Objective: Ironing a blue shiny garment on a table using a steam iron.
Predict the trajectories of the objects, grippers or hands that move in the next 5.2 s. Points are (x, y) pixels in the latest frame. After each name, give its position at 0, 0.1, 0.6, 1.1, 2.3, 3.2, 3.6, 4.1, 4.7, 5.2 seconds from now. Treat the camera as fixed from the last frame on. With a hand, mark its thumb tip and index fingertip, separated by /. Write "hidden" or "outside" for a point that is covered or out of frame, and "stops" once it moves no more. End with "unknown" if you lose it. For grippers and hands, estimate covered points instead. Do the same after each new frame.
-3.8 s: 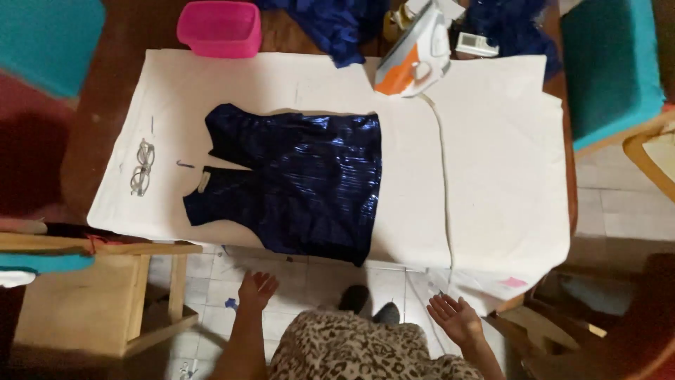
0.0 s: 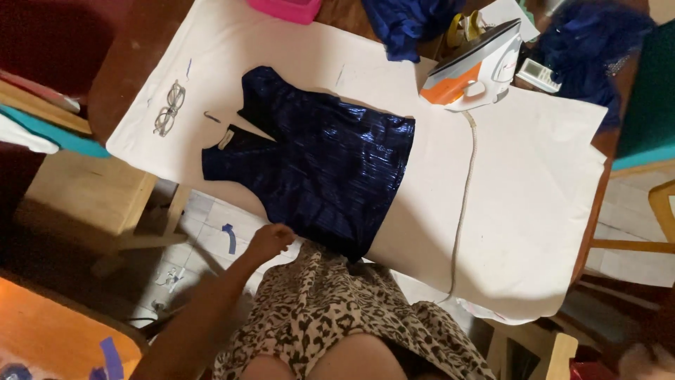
shiny blue sleeveless top: (316, 169) (316, 169) (318, 157) (319, 158) (228, 162) (285, 110) (359, 158) (349, 122) (367, 79) (264, 85)
left hand: (296, 236)/(293, 234) (314, 235)/(311, 232) (382, 232)/(372, 229) (370, 213)/(364, 211) (188, 159)/(199, 146) outside (189, 136)/(191, 129) (185, 28)/(198, 44) outside outside
right hand: (628, 327)/(629, 320) (604, 324)/(609, 312) (397, 227)/(400, 221) (382, 213)/(378, 206) (272, 168)/(283, 170) (355, 158)/(353, 147) (444, 159)/(478, 171) (467, 162)/(487, 167) (526, 115)/(521, 128) (513, 201)/(512, 210)

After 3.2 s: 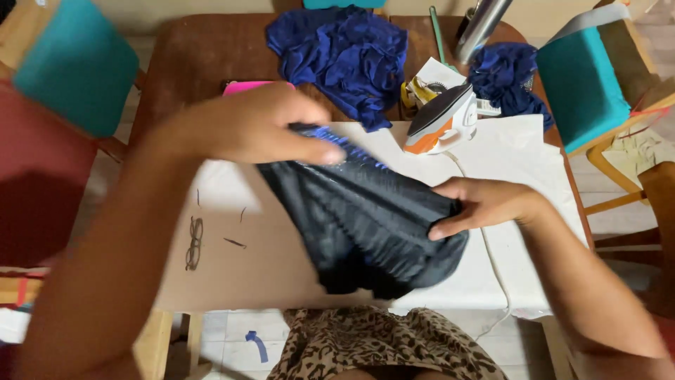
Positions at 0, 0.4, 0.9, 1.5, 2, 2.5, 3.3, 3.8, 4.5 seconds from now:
shiny blue sleeveless top: (364, 216) (443, 233) (407, 205) (411, 170) (346, 204) (297, 200) (361, 164) (322, 174) (292, 233)
left hand: (331, 163)/(300, 162) (263, 265)/(261, 257) (259, 182)/(273, 190) (262, 140)/(263, 152) (242, 110)/(251, 130) (364, 133)/(346, 133) (255, 124)/(250, 121) (200, 77)/(209, 76) (325, 191)/(325, 199)
right hand: (436, 233)/(425, 225) (587, 231)/(611, 231) (520, 206)/(535, 204) (553, 163)/(547, 170) (570, 222)/(569, 228) (355, 244)/(345, 194) (542, 168)/(526, 157) (483, 336)/(506, 328) (340, 245)/(338, 205)

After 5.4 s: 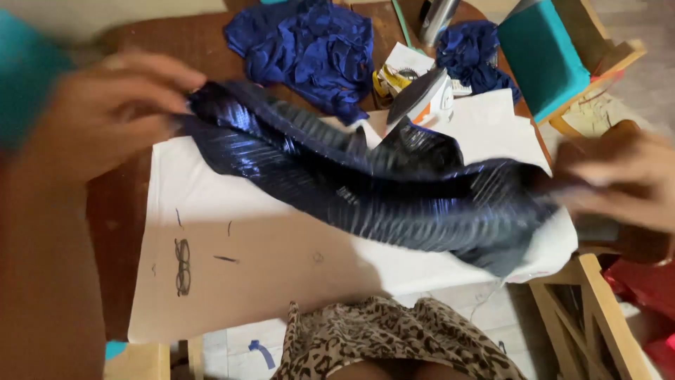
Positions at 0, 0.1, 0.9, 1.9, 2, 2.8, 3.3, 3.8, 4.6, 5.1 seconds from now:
shiny blue sleeveless top: (369, 185) (374, 180) (305, 167) (319, 206) stops
orange and white steam iron: (422, 101) (422, 101) (422, 101) (427, 86) (436, 98) (464, 168) (464, 170) (463, 171) (467, 179) (469, 179)
left hand: (171, 110)/(184, 108) (192, 119)/(199, 113) (262, 14)/(263, 18) (339, 234)/(341, 230) (321, 258)/(321, 258) (283, 277)/(261, 285) (284, 273)/(275, 292) (283, 277)/(269, 291) (281, 279)/(272, 295) (283, 272)/(274, 292)
right hand: (540, 207)/(551, 186) (526, 188)/(544, 171) (389, 264)/(393, 259) (430, 128)/(430, 122) (444, 135)/(447, 128) (472, 186)/(491, 166) (468, 182)/(493, 163) (466, 178)/(487, 169) (469, 186)/(488, 171) (474, 184)/(494, 175)

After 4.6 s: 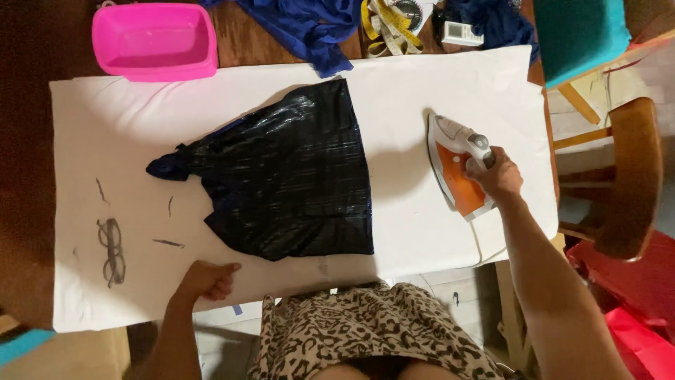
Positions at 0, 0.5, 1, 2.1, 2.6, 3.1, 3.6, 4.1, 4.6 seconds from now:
shiny blue sleeveless top: (285, 177) (285, 177) (285, 177) (290, 170) (296, 179) (296, 176) (299, 179) (296, 192) (294, 158)
orange and white steam iron: (464, 166) (466, 163) (482, 153) (482, 153) (482, 153) (482, 153) (482, 153) (482, 153) (480, 146)
left hand: (242, 266)/(232, 281) (242, 263)/(232, 282) (227, 237)/(239, 261) (242, 218)/(188, 208) (243, 276)/(233, 266) (295, 239)/(288, 232) (308, 253)/(298, 262) (288, 277)/(298, 258) (368, 174)/(362, 179)
right hand: (464, 170)/(487, 154) (470, 169)/(493, 159) (449, 174)/(461, 166) (396, 227)/(401, 221) (388, 230)/(391, 229) (391, 217)/(390, 219) (395, 221)/(397, 221) (398, 231)/(400, 232) (485, 151)/(504, 140)

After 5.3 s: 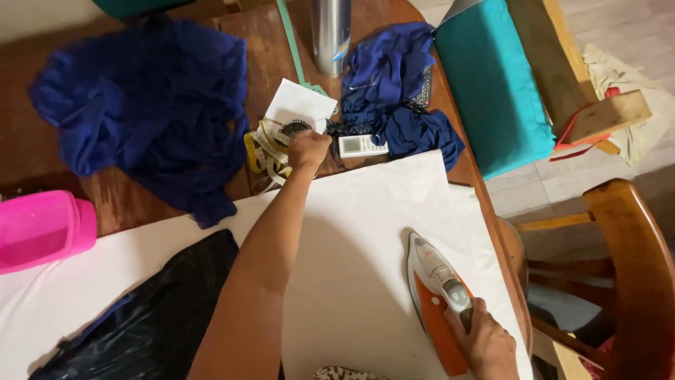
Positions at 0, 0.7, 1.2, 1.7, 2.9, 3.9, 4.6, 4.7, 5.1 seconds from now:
orange and white steam iron: (445, 301) (438, 301) (437, 297) (434, 315) outside (359, 320) (337, 280) (333, 272) (321, 247)
narrow dark fabric strip: (334, 146) (332, 207) (363, 373) (349, 291) (339, 284) (323, 255) (304, 219) (357, 341) (357, 341)
left hand: (328, 138)/(326, 143) (335, 222)/(334, 217) (350, 377)/(356, 374) (331, 254)/(333, 251) (327, 247)/(323, 244) (324, 239)/(326, 235) (304, 211)/(303, 208) (294, 211)/(295, 209) (271, 260)/(271, 257)
right hand: (446, 312)/(474, 309) (441, 310)/(464, 309) (438, 306)/(461, 304) (433, 327)/(457, 326) outside (359, 335)/(384, 328) (336, 290)/(357, 285) (332, 281)/(354, 276) (322, 249)/(344, 243)

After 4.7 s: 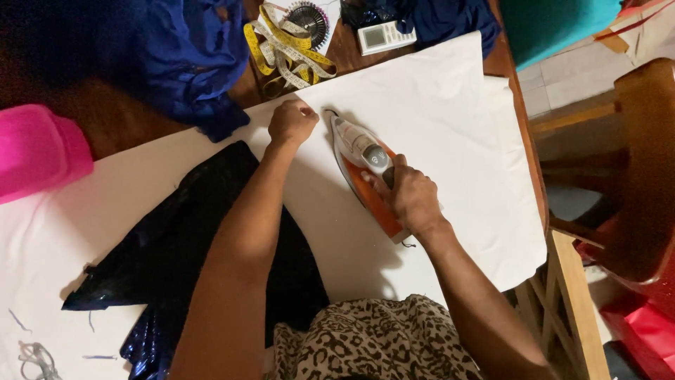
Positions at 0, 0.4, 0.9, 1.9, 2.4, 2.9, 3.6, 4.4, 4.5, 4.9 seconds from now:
orange and white steam iron: (371, 172) (357, 147) (370, 166) (417, 256) (390, 205) (366, 161) (394, 214) (465, 260) stops
narrow dark fabric strip: (332, 113) (332, 113) (332, 113) (332, 113) (332, 113) (332, 113) (332, 113) (371, 184) (371, 184) (374, 192)
left hand: (313, 117)/(313, 116) (298, 169)/(296, 167) (302, 176)/(295, 169) (298, 175)/(295, 168) (299, 175)/(296, 168) (301, 177)/(296, 171) (303, 176)/(296, 168) (350, 157)/(360, 149) (353, 156)/(359, 154) (366, 168)/(361, 161)
right hand: (373, 181)/(393, 175) (360, 148)/(381, 141) (371, 168)/(391, 163) (420, 274)/(436, 265) (393, 212)/(411, 205) (370, 163)/(387, 154) (400, 221)/(415, 214) (468, 270)/(492, 273) stops

